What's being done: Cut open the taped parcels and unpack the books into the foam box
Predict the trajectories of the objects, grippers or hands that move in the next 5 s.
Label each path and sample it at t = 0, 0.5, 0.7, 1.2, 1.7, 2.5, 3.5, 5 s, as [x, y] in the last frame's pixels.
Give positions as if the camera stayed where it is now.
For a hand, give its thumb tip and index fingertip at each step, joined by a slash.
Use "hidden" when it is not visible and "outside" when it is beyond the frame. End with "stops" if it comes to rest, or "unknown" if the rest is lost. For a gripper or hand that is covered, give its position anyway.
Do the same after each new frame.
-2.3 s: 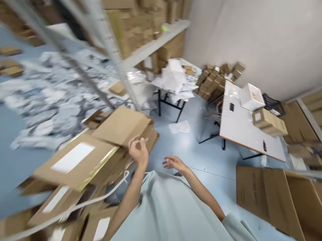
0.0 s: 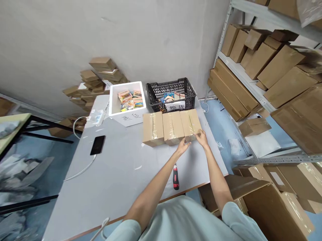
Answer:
taped cardboard parcel: [191, 125] [191, 124] [191, 124] [194, 130] [193, 148] [169, 172] [128, 192] [138, 185]
left hand: [192, 142]/[188, 136] [193, 138]/[186, 134] [192, 138]/[186, 134] [192, 149]/[188, 144] [187, 170]/[184, 162] [134, 185]/[141, 178] [111, 193]/[113, 184] [115, 178]/[123, 178]
right hand: [194, 133]/[197, 129] [201, 135]/[204, 132] [199, 134]/[199, 132] [202, 143]/[202, 141] [199, 143]/[200, 140] [182, 163]/[189, 159] [148, 179]/[152, 178] [155, 162]/[156, 167]

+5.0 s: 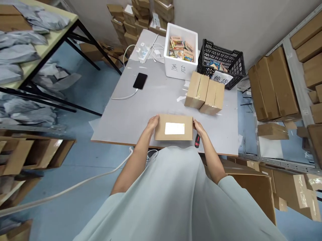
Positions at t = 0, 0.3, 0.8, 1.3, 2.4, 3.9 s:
left hand: [160, 114]/[161, 118] [155, 113]/[159, 118] [160, 131]/[157, 127] [157, 116]/[162, 123] [156, 131]/[158, 132] [158, 126]/[158, 126]
right hand: [192, 117]/[188, 122] [197, 119]/[191, 122] [195, 128]/[194, 132] [193, 118]/[190, 125] [192, 136]/[191, 137] [191, 129]/[194, 133]

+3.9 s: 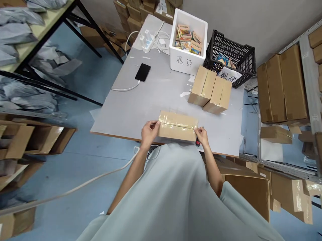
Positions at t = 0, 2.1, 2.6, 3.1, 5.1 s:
taped cardboard parcel: [178, 127] [185, 124] [169, 123] hidden [172, 123]
left hand: [159, 122]/[159, 122] [170, 119]/[170, 121] [153, 123]/[152, 118] [176, 123]/[170, 117] [155, 123]/[153, 120]
right hand: [193, 127]/[196, 132] [200, 126]/[202, 120] [188, 125]/[187, 122] unknown

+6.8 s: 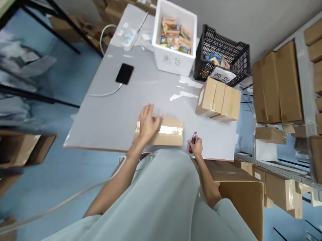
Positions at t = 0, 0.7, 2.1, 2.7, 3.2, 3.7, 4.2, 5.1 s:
red and black utility knife: [193, 143] [179, 125] [158, 134] [193, 139] [152, 135] [156, 133] [176, 133] [198, 136]
left hand: [163, 116]/[155, 105] [147, 136]/[147, 121] [151, 142]/[149, 124] [149, 140]/[147, 121] [148, 141]/[148, 121] [152, 140]/[149, 121] [151, 140]/[148, 122] [150, 140]/[146, 122]
right hand: [190, 141]/[196, 138] [174, 126]/[177, 125] [146, 138]/[149, 136] [183, 138]/[187, 136] [144, 135]/[151, 133] [145, 137]/[151, 136] [168, 133]/[170, 135] [187, 136]/[191, 135]

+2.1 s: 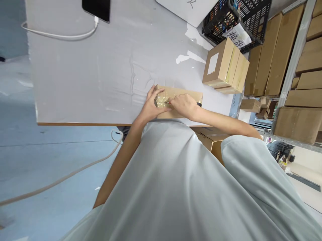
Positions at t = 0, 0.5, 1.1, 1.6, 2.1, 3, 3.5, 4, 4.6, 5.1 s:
taped cardboard parcel: [178, 103] [176, 102] [178, 101] [177, 100] [178, 100] [174, 102] [174, 100] [175, 100] [163, 96] [192, 107]
red and black utility knife: [182, 103] [216, 110] [178, 105] [179, 103] [198, 104] [219, 108] [213, 107] [216, 107] [201, 115] [216, 111]
left hand: [173, 111]/[163, 91] [173, 109]/[160, 88] [174, 109]/[163, 88] [174, 109]/[163, 88] [173, 109]/[162, 89] [175, 109]/[159, 88] [178, 110]/[158, 90] [177, 109]/[160, 89] [147, 100]/[131, 88] [181, 114]/[174, 95]
right hand: [172, 107]/[171, 105] [205, 107]/[204, 106] [170, 103]/[172, 102] [169, 106]/[171, 104] [189, 103]/[188, 104] [207, 106]/[206, 105] [202, 105]/[200, 105] [205, 105]/[204, 104] [196, 103]/[193, 111] [211, 109]/[212, 101]

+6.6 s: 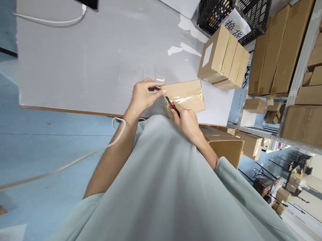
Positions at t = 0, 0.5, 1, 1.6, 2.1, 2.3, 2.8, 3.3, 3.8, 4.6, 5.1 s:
taped cardboard parcel: [184, 98] [184, 97] [184, 99] [184, 100] [181, 98] [181, 97] [179, 96] [179, 98] [169, 96] [182, 99] [180, 101]
red and black utility knife: [174, 108] [171, 105] [173, 115] [188, 114] [200, 109] [203, 106] [201, 104] [200, 110] [206, 107] [206, 105] [177, 102]
left hand: [166, 91]/[165, 85] [166, 90]/[166, 84] [166, 93]/[167, 88] [167, 92]/[163, 86] [185, 87]/[183, 80] [198, 101]/[200, 96] [197, 102]/[200, 96] [198, 102]/[197, 99] [180, 99]/[182, 90] [160, 98]/[162, 93] [165, 106]/[163, 94]
right hand: [172, 110]/[170, 101] [173, 109]/[173, 101] [175, 116]/[175, 114] [187, 115]/[185, 109] [199, 110]/[198, 104] [203, 108]/[202, 101] [200, 105]/[200, 99] [202, 113]/[200, 111] [203, 106]/[200, 110] [204, 103]/[201, 105] [175, 103]/[172, 99]

